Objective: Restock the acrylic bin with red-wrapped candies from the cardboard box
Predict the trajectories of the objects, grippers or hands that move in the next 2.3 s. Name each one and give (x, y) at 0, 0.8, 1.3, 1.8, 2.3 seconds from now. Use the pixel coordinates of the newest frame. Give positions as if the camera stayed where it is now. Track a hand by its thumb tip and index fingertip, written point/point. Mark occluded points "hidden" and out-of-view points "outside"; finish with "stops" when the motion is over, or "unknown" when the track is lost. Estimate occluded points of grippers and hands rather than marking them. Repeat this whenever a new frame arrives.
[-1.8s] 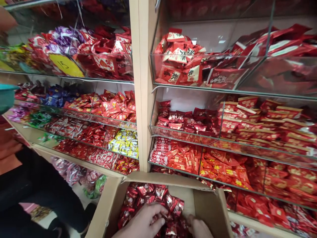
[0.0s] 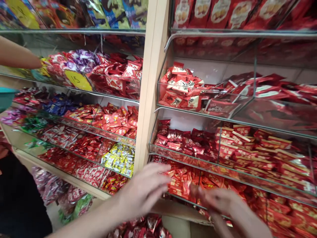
left hand: (164, 190)/(174, 180) (169, 141)/(172, 126) (172, 138)/(173, 125) (174, 133)/(175, 129) (177, 142)/(179, 133)

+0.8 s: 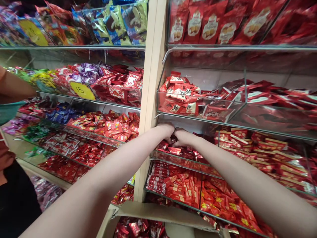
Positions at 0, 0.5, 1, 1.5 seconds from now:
left hand: (170, 146)/(172, 131) (173, 143)/(174, 130) (175, 138)/(176, 134) (178, 146)/(180, 138)
right hand: (173, 146)/(172, 138) (173, 140)/(174, 134) (190, 141)/(187, 142) (185, 147)/(185, 146)

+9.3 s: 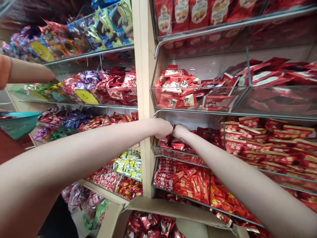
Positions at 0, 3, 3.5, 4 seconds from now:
left hand: (164, 137)/(165, 137) (156, 217)/(165, 214) unknown
right hand: (167, 134)/(168, 134) (198, 218)/(189, 214) unknown

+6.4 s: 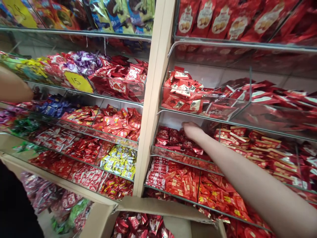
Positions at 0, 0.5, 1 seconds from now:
right hand: (187, 129)/(184, 128) (191, 140)/(189, 134) (172, 221)/(166, 204)

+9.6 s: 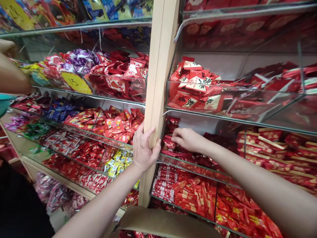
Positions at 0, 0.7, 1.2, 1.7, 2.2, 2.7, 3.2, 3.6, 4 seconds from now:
left hand: (159, 142)/(154, 128) (173, 150)/(183, 148) (177, 132)/(177, 131) unknown
right hand: (173, 139)/(173, 142) (176, 137)/(174, 137) (180, 139)/(178, 138) (177, 137)/(176, 138) (196, 118)/(191, 118) (195, 136)/(191, 133) (189, 129)/(182, 127) (184, 145)/(180, 146) (181, 157)/(182, 156)

